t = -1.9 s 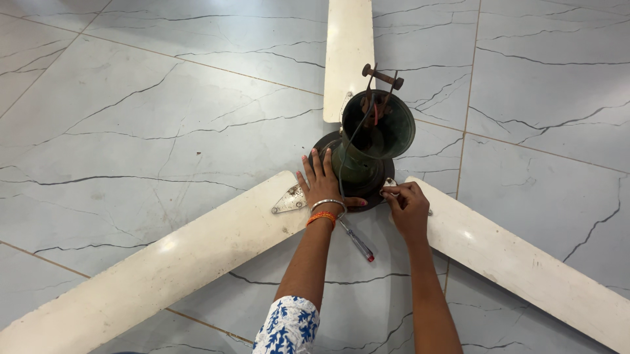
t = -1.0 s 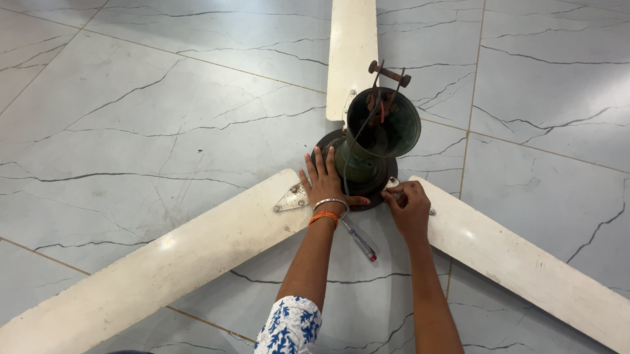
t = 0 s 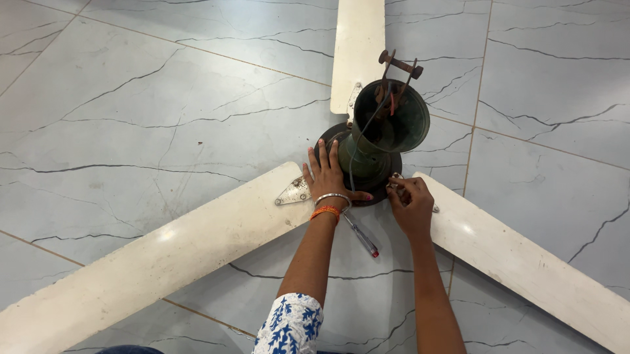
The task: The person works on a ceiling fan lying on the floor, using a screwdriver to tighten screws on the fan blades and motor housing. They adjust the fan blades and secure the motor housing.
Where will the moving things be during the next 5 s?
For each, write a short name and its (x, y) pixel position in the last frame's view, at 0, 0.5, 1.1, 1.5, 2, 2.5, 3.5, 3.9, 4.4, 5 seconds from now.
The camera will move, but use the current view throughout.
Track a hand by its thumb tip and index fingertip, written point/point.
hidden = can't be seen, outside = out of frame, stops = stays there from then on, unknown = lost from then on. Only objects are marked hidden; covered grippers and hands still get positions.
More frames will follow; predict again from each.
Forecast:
three-blade ceiling fan: (365, 158) (363, 159) (362, 159) (363, 161) (364, 159) (363, 160) (370, 161) (363, 166) (367, 171) (368, 169)
clear screwdriver with red cap: (362, 237) (362, 237) (362, 237) (362, 237) (362, 237) (362, 237) (436, 236) (453, 207) (436, 211) (428, 211)
left hand: (372, 202)/(333, 140) (372, 203)/(331, 140) (371, 204)/(332, 141) (371, 204)/(333, 141) (370, 203)/(334, 140) (370, 204)/(334, 140) (311, 245)/(306, 195) (297, 251)/(299, 200) (290, 248)/(302, 197) (290, 249)/(303, 196)
right hand: (388, 189)/(392, 180) (388, 189)/(390, 182) (386, 189)/(392, 186) (388, 189)/(392, 186) (389, 187)/(394, 188) (388, 185)/(393, 193) (434, 244)/(441, 234) (455, 208)/(467, 197) (434, 210)/(448, 197) (426, 210)/(443, 190)

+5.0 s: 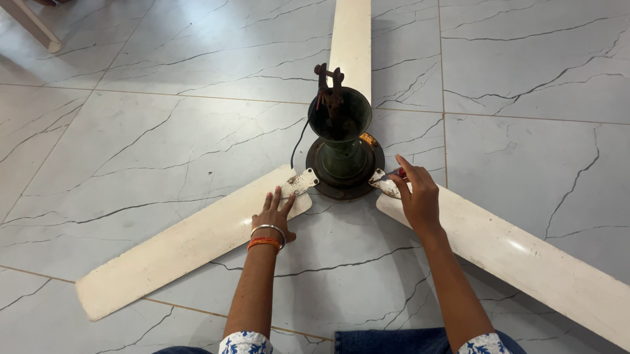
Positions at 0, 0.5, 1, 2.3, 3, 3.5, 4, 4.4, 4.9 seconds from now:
clear screwdriver with red cap: (390, 176) (388, 176) (388, 174) (387, 177) (378, 175) (373, 178) (373, 177) (389, 175) (388, 176)
right hand: (390, 176)/(398, 156) (383, 176)/(392, 152) (386, 174)/(395, 150) (379, 173)/(395, 173) (380, 175)/(377, 153) (376, 175)/(374, 160) (371, 174)/(378, 166) (384, 171)/(400, 170) (393, 169)/(394, 159)

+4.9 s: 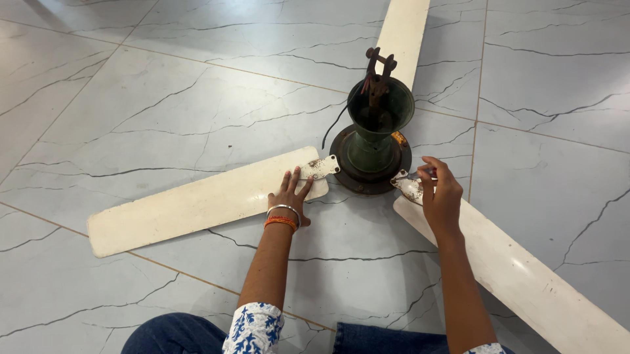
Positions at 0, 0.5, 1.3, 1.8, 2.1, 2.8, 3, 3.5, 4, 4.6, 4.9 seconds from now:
clear screwdriver with red cap: (416, 174) (412, 174) (402, 172) (401, 173) (398, 172) (398, 172) (400, 173) (400, 169) (410, 167) (403, 167) (402, 165)
right hand: (422, 169)/(424, 158) (416, 168)/(422, 154) (402, 169)/(408, 157) (393, 174)/(398, 157) (402, 170)/(401, 161) (389, 163)/(402, 161) (391, 167)/(403, 165) (388, 163)/(400, 161) (404, 158)/(417, 161) (397, 161)/(408, 155) (405, 159)/(401, 150)

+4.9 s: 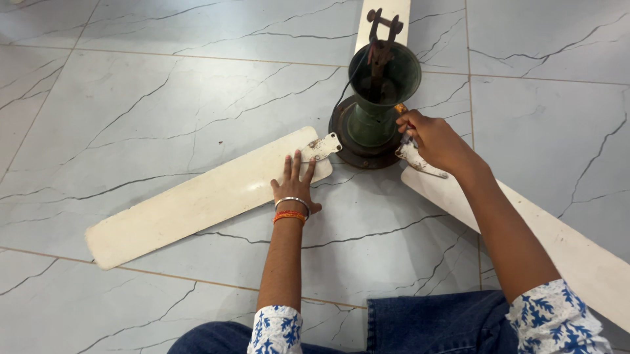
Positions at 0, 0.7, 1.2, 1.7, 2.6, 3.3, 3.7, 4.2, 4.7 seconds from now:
clear screwdriver with red cap: (405, 137) (401, 137) (427, 131) (422, 132) (419, 131) (420, 132) (415, 125) (384, 143) (341, 140)
right hand: (408, 130)/(402, 122) (400, 133)/(403, 123) (422, 122)/(435, 123) (425, 124)/(434, 123) (422, 124)/(424, 120) (422, 124)/(427, 121) (412, 123)/(422, 115) (388, 137)/(397, 126) (342, 136)/(346, 129)

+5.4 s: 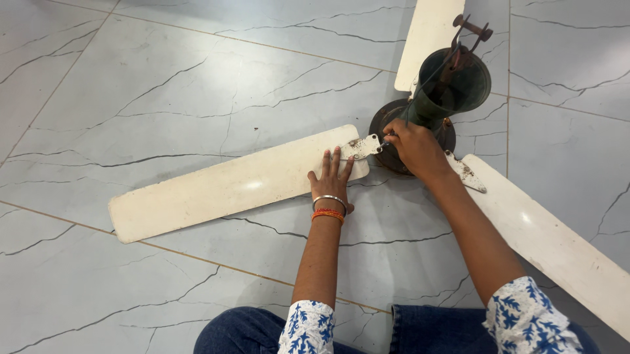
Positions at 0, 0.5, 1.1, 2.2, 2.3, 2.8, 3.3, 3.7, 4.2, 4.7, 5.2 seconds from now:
three-blade ceiling fan: (421, 126) (421, 126) (420, 132) (428, 140) (427, 140) (428, 134) stops
clear screwdriver with red cap: (387, 143) (385, 140) (465, 153) (507, 164) (505, 159) (495, 118) (482, 86) (475, 81) (473, 86) (472, 91) (470, 96)
left hand: (350, 212)/(351, 156) (350, 211)/(352, 156) (349, 212)/(351, 157) (417, 168)/(382, 121) (436, 168)/(391, 119) (438, 165)/(395, 116) stops
right hand: (386, 136)/(390, 131) (385, 139)/(389, 135) (473, 149)/(479, 146) (516, 162)/(524, 160) (515, 158)/(523, 154) (501, 115)/(504, 112) (477, 86)/(479, 78) (468, 83)/(470, 76) (457, 83)/(463, 67) (444, 94)/(450, 87) (457, 88)/(458, 78)

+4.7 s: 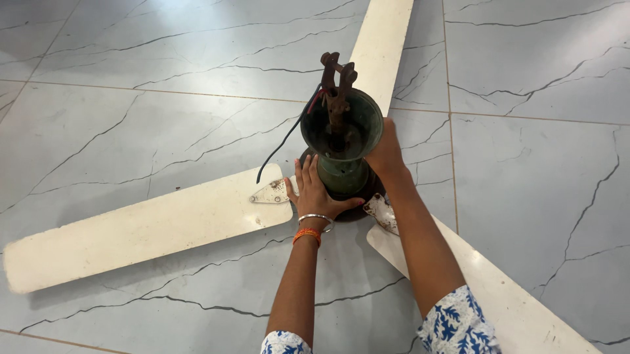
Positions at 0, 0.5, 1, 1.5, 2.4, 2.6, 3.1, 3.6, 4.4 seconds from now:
clear screwdriver with red cap: (382, 124) (380, 130) (367, 116) (378, 113) (366, 114) (366, 113) (368, 117) (370, 121) (424, 205)
right hand: (350, 133)/(355, 124) (363, 123)/(362, 112) (361, 121)/(362, 115) (369, 111)/(371, 107) (355, 111)/(356, 103) (355, 112)/(356, 104) (350, 119)/(352, 113) (356, 115)/(364, 117) (420, 207)/(430, 198)

